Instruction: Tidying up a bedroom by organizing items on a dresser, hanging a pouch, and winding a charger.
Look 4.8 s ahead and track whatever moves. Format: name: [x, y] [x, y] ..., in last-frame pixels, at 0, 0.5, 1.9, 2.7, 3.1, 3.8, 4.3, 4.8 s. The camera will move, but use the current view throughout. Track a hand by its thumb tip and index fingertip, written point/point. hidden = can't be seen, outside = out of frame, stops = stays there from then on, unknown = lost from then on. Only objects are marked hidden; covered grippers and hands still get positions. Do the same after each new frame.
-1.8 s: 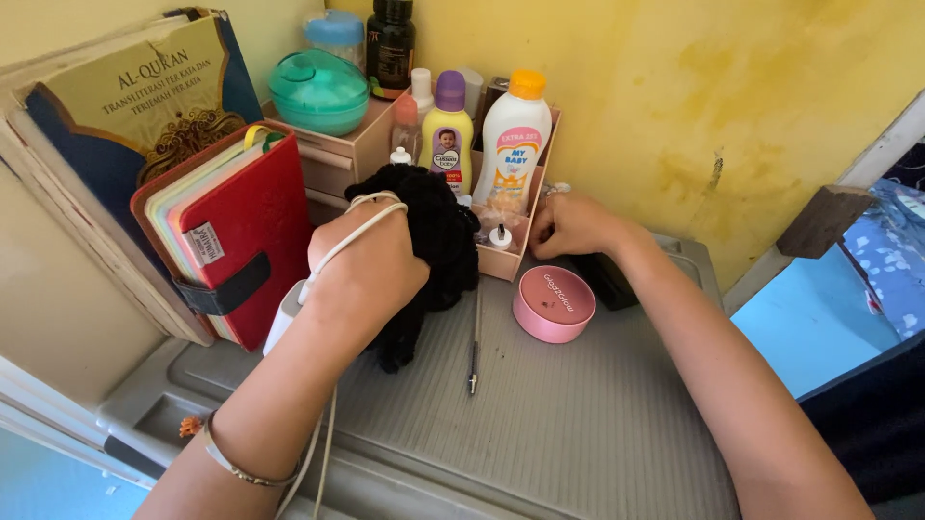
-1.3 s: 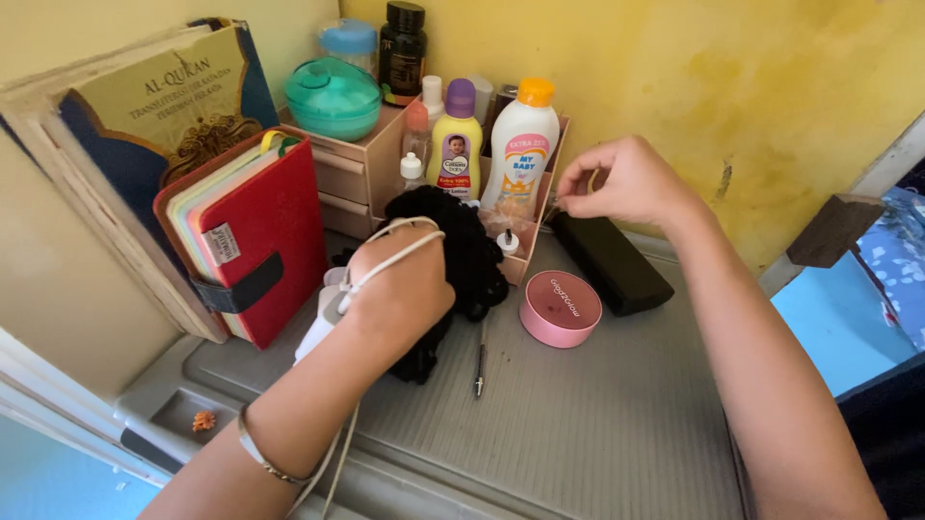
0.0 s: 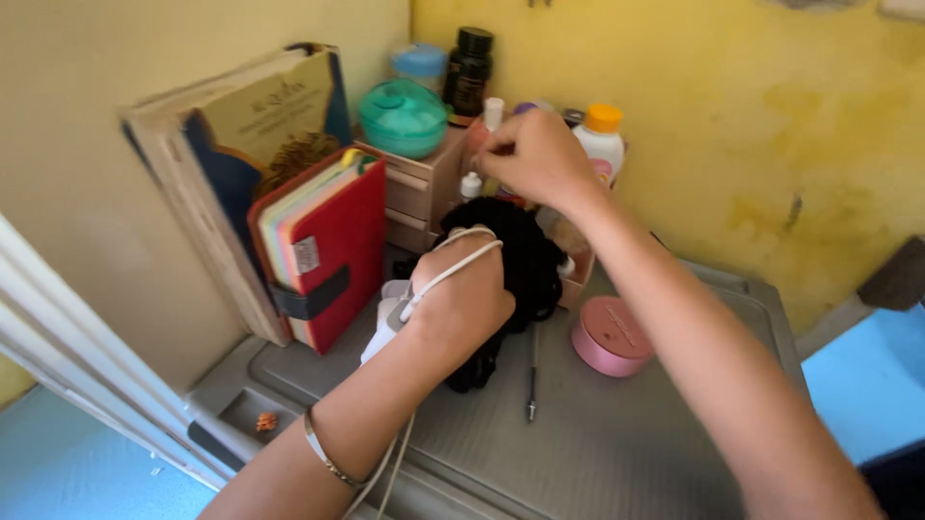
white chargers with cables: [390, 315] [339, 289] [323, 279] stops
black knitted pouch: [513, 274] [468, 242] [455, 242] stops
black rectangular case: [633, 266] [604, 259] [593, 218] [565, 198] stops
small knotted plastic bag: [555, 203] [555, 203] [555, 203] [555, 203] [592, 166] [614, 198] [609, 175] [540, 230]
left hand: [489, 284]/[479, 264] [447, 271]/[434, 240] [431, 272]/[414, 237] [436, 268]/[424, 238] [433, 271]/[422, 241] [437, 272]/[418, 240] stops
right hand: [484, 163]/[483, 156] [566, 244]/[575, 216] [618, 255]/[599, 209] [558, 217]/[569, 180] [604, 167]/[616, 166] [625, 185]/[655, 184] [615, 165]/[631, 165] [550, 215]/[547, 202]

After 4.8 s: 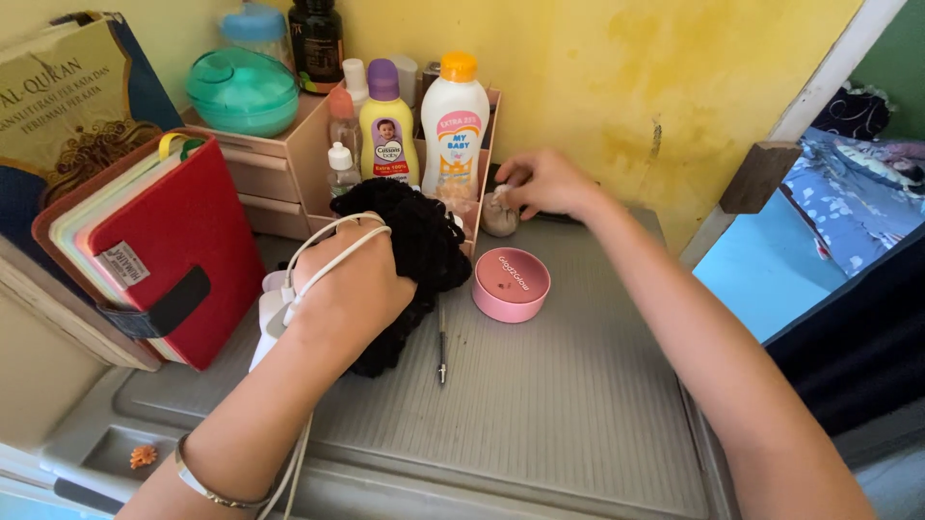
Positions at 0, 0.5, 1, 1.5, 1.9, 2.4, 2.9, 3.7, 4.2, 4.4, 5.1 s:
white chargers with cables: [275, 309] [281, 312] [299, 313] [289, 315] [296, 302] [279, 311] [265, 316] [262, 315] [261, 313] [271, 310] [252, 318]
black knitted pouch: [419, 253] [423, 253] [436, 255] [426, 260] [443, 236] [564, 119] [514, 162] [532, 161] stops
round pink tin: [510, 285] [510, 285] [510, 285] [510, 285] [510, 285] [510, 285] [510, 285] [504, 259] [518, 243] [535, 230] [535, 230]
small knotted plastic bag: [500, 214] [510, 205] [512, 160] [513, 220] [505, 216] [487, 206] [487, 206] hidden hidden hidden hidden
ballpoint pen: [441, 338] [441, 338] [441, 338] [441, 338] [441, 338] [441, 338] [441, 338] [441, 338] [441, 338] [441, 338] [561, 227]
left hand: [397, 281]/[368, 247] [397, 279]/[377, 250] [413, 278]/[392, 256] [404, 277]/[382, 253] [448, 241]/[400, 222] [426, 196]/[378, 170] [411, 207]/[390, 184] [400, 211]/[388, 188] [400, 211]/[384, 191] [400, 206]/[389, 192] [377, 207]/[366, 197]
right hand: [507, 197]/[501, 183] [515, 203]/[508, 185] [520, 148]/[518, 138] [521, 200]/[519, 179] [462, 258]/[421, 150] [565, 129]/[593, 80] [535, 176]/[529, 122] [498, 294]/[511, 233] [495, 250]/[537, 204] [463, 301]/[439, 288] [566, 227]/[559, 222]

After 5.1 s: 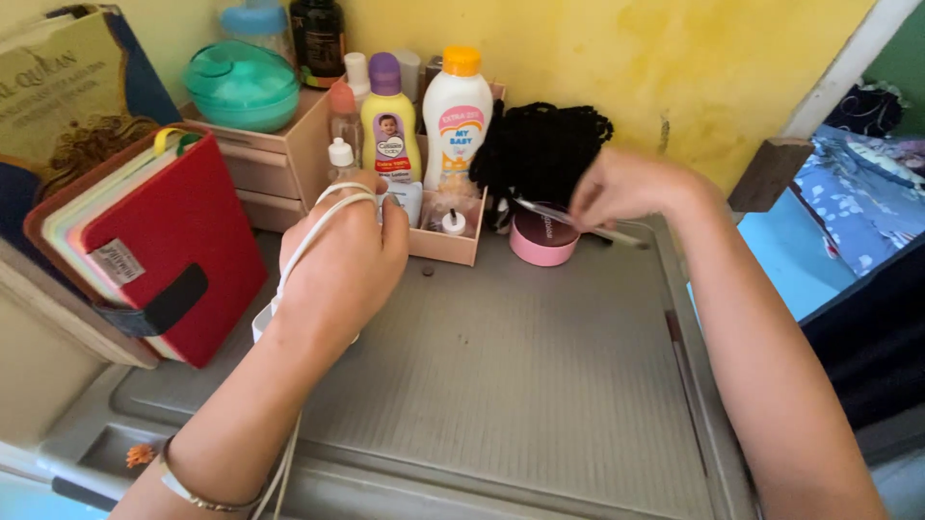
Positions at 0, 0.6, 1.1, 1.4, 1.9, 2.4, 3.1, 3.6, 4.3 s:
white chargers with cables: [266, 321] [314, 319] [393, 307] [419, 305] [434, 307] [436, 311] [450, 305] [584, 340] [698, 434]
ballpoint pen: [582, 224] [614, 205] [625, 201] [615, 192] [603, 200] [601, 201] [706, 242] stops
left hand: [390, 205]/[378, 196] [451, 217]/[441, 196] [516, 214]/[505, 198] [535, 225]/[525, 213] [547, 237]/[538, 222] [548, 244]/[543, 227] [567, 242]/[566, 223] [674, 254]/[697, 267] outside
right hand: [581, 222]/[573, 218] [644, 205]/[645, 195] [640, 198]/[635, 194] [629, 197]/[619, 195] [599, 202]/[606, 200] [599, 207]/[599, 202] [655, 204]/[653, 201] [531, 316]/[491, 282] [615, 401]/[570, 341]

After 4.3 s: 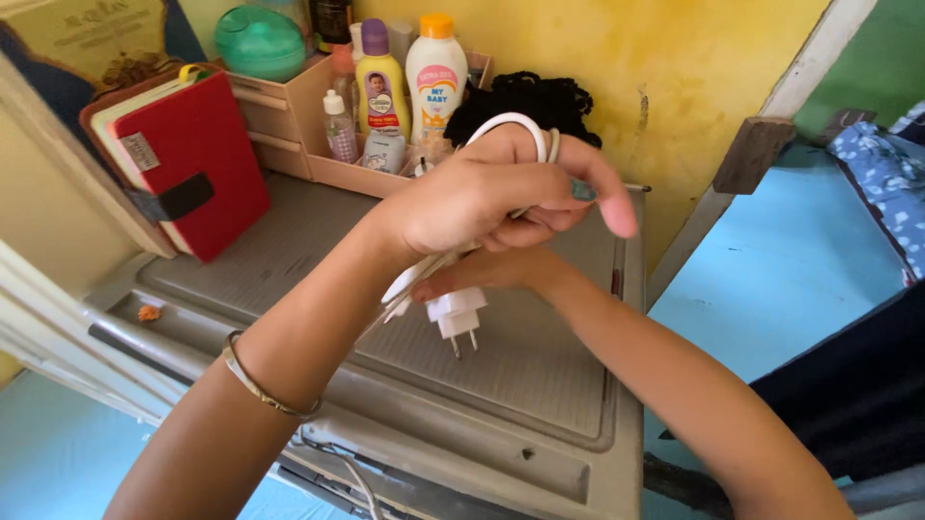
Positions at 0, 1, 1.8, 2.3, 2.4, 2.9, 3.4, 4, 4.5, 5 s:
white chargers with cables: [451, 303] [506, 354] [472, 505] [445, 422] [472, 439] [653, 340] [699, 310] [766, 246] [847, 198] [774, 250]
left hand: [568, 202]/[612, 227] [516, 294]/[510, 281] [478, 464]/[488, 403] [443, 438]/[422, 363] [478, 433]/[427, 349] [617, 327]/[574, 262] [678, 284]/[621, 243] [747, 290]/[681, 253] [751, 352]/[748, 373] [758, 235]/[743, 252]
right hand: [437, 297]/[416, 247] [514, 371]/[482, 332] outside/[378, 507] outside/[491, 442] outside/[526, 376] [616, 417]/[675, 283] [690, 378]/[726, 278] [758, 295]/[798, 225] [806, 232]/[884, 184] [797, 212]/[761, 204]

